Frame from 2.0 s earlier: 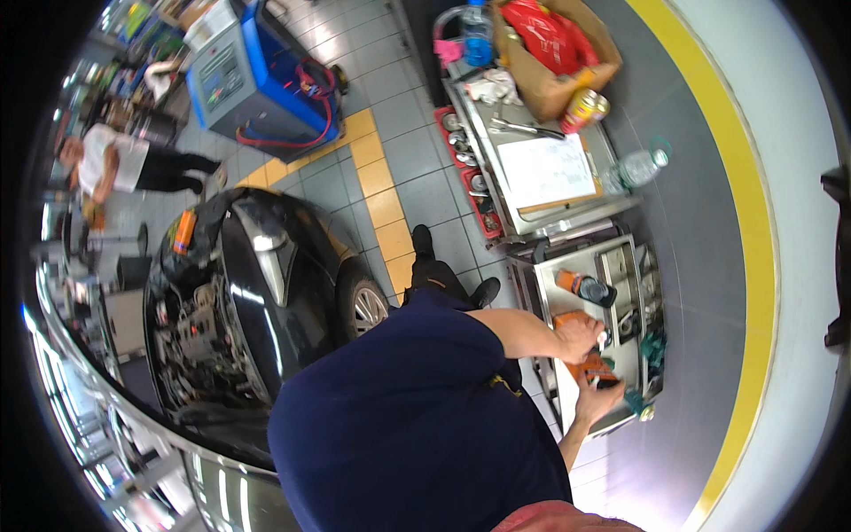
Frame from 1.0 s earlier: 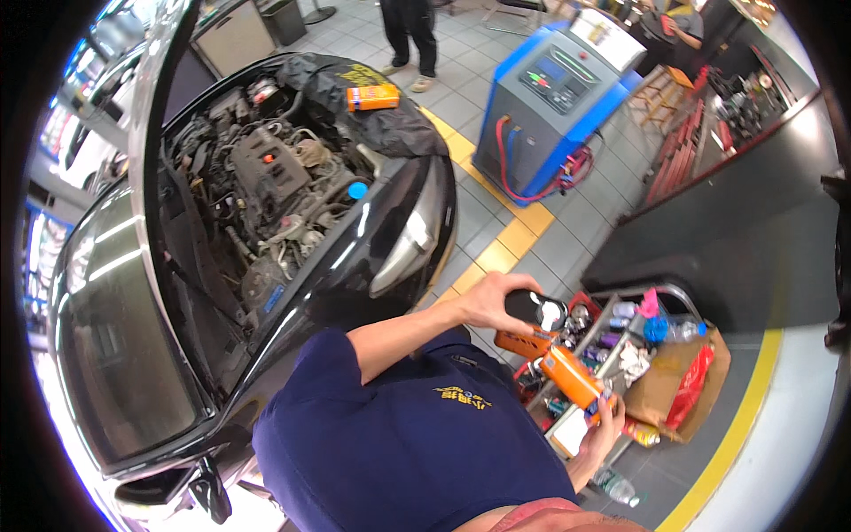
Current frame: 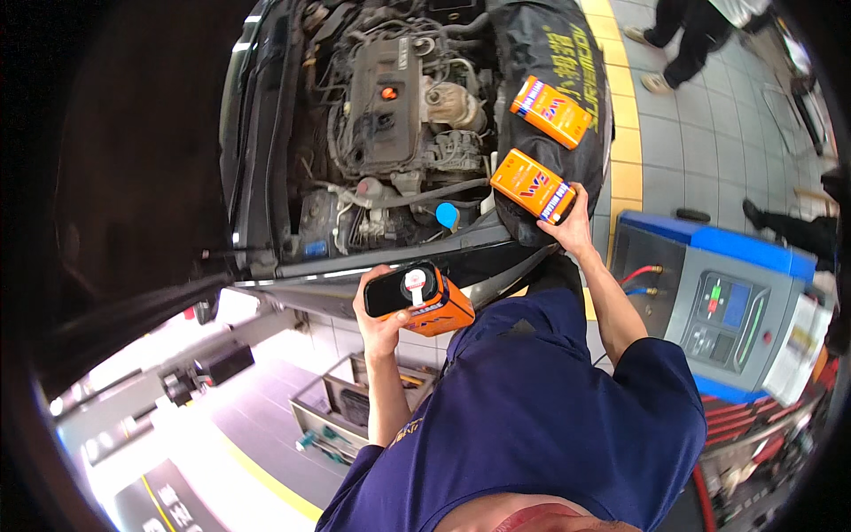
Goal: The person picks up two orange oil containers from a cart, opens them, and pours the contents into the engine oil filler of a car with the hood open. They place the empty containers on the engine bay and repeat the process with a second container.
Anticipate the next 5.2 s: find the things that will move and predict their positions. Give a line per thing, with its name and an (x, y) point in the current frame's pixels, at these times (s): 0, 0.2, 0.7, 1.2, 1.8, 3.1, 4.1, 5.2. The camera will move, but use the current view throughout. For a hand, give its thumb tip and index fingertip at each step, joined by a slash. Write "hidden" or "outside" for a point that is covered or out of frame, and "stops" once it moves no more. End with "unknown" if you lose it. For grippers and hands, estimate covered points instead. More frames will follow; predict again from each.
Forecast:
orange oil can: (425, 301) (436, 306) (430, 326) (423, 353) (420, 376) (454, 381) (451, 380) (452, 350)
black oil can cap: (418, 282) (431, 286) (429, 307) (430, 345) (436, 374) (494, 359) (485, 372) hidden
white seal sticker: (416, 282) (431, 285) (431, 302) (431, 341) (445, 369) (489, 371) (476, 372) (467, 333)
left hand: (407, 312)/(386, 268) (430, 314)/(401, 280) (442, 335)/(398, 304) (433, 366)/(402, 313) (440, 382)/(410, 331) (478, 374)/(472, 326) (450, 376)/(480, 330) (438, 344)/(465, 304)
right hand: (540, 222)/(572, 184) (541, 222)/(568, 175) (546, 211)/(569, 168) (463, 378)/(401, 341) (445, 382)/(394, 378) (501, 396)/(516, 356) (512, 372)/(502, 371) (546, 170)/(548, 185)

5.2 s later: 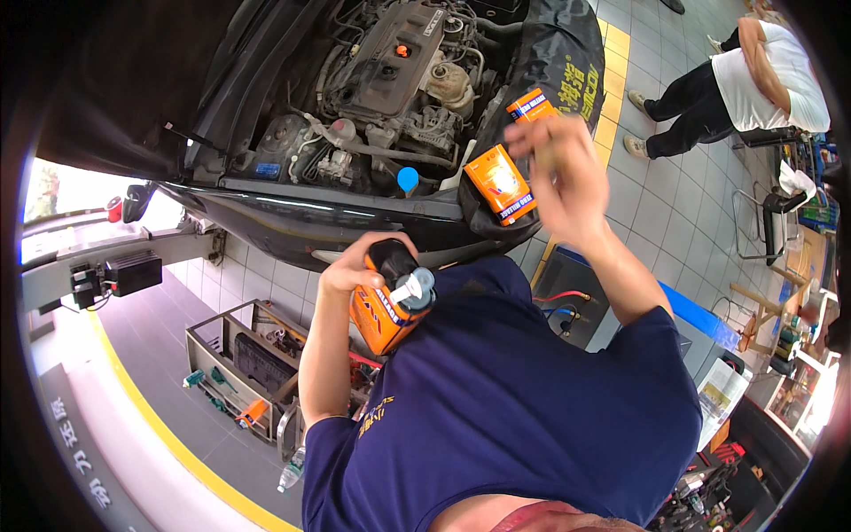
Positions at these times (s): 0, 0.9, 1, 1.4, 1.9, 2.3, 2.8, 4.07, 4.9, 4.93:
orange oil can: (390, 301) (397, 241) (396, 235) (396, 214) (413, 210) (421, 213) (418, 212) (407, 224) (414, 245) (413, 246)
white seal sticker: (410, 287) (414, 221) (415, 215) (421, 198) hidden hidden hidden hidden hidden hidden
left hand: (381, 287)/(413, 260) (409, 250)/(375, 222) (410, 244)/(374, 218) (415, 225)/(377, 202) (435, 215)/(400, 196) (439, 215)/(401, 205) (425, 206)/(397, 193) (429, 238)/(419, 199) (441, 248)/(434, 222) (442, 248)/(433, 224)
right hand: (540, 158)/(539, 168) (528, 154)/(528, 146) (530, 157)/(527, 150) (526, 154)/(524, 148) (426, 201)/(426, 185) (422, 201)/(429, 196) (409, 204)/(415, 200) (418, 240)/(428, 230) (418, 260)/(443, 248) (416, 259)/(444, 248)

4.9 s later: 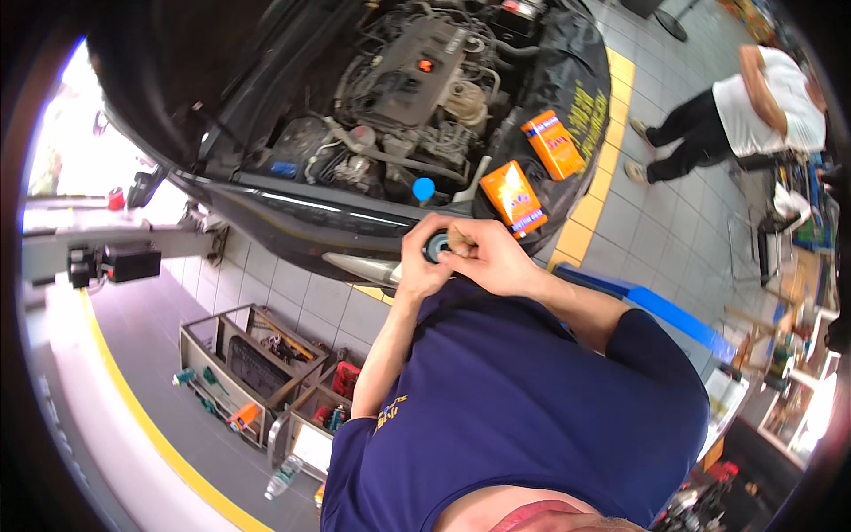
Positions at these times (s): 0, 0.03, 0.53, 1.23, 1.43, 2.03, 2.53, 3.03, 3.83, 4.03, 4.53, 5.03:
orange oil can: (436, 247) (435, 248) (446, 253) (462, 260) (451, 244) (392, 192) (405, 167) (438, 117) (410, 136) (407, 160) (422, 183) (418, 184)
white seal sticker: hidden hidden hidden (447, 241) (434, 223) (334, 135) (355, 119) (356, 123) (356, 129) (356, 131) (361, 141) hidden
left hand: (462, 252)/(456, 227) (463, 252)/(455, 228) (472, 259)/(468, 237) (459, 247)/(451, 232) (449, 228)/(436, 216) (359, 136)/(351, 138) (374, 120)/(361, 127) (340, 187)/(313, 201) (341, 158)/(328, 150) (349, 144)/(356, 125) (354, 155)/(360, 150) (364, 185)/(367, 172)
right hand: (442, 260)/(467, 249) (441, 259)/(468, 250) (457, 262)/(480, 256) (540, 166)/(541, 170) (537, 172)/(543, 173) (500, 144)/(495, 152) (394, 182)/(396, 132) (432, 100)/(436, 90) (410, 126)/(400, 107) (414, 152)/(397, 123) (441, 175)/(410, 134) (435, 183)/(411, 136)

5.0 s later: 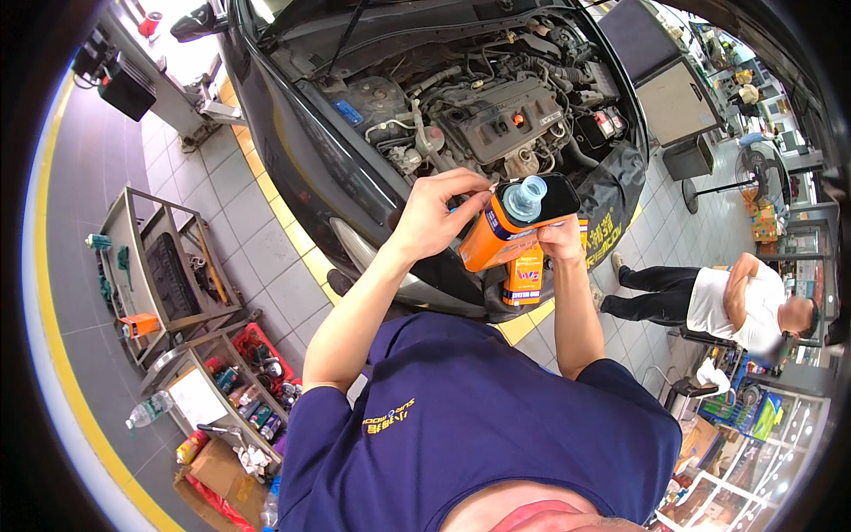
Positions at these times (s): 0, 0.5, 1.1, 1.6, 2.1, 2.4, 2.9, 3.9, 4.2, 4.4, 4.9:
orange oil can: (513, 225) (506, 212) (496, 157) (489, 153) (490, 153) (490, 153) (493, 154) stops
left hand: (481, 196)/(488, 188) (459, 188)/(464, 172) (406, 170)/(400, 170) (404, 174)/(401, 170) stops
right hand: (538, 236)/(527, 183) (518, 204)/(514, 175) (498, 135)/(499, 131) (486, 129)/(489, 130) (485, 130)/(488, 132) (486, 129)/(488, 131) (487, 129)/(488, 132) (488, 131)/(490, 136) (488, 131)/(498, 134) stops

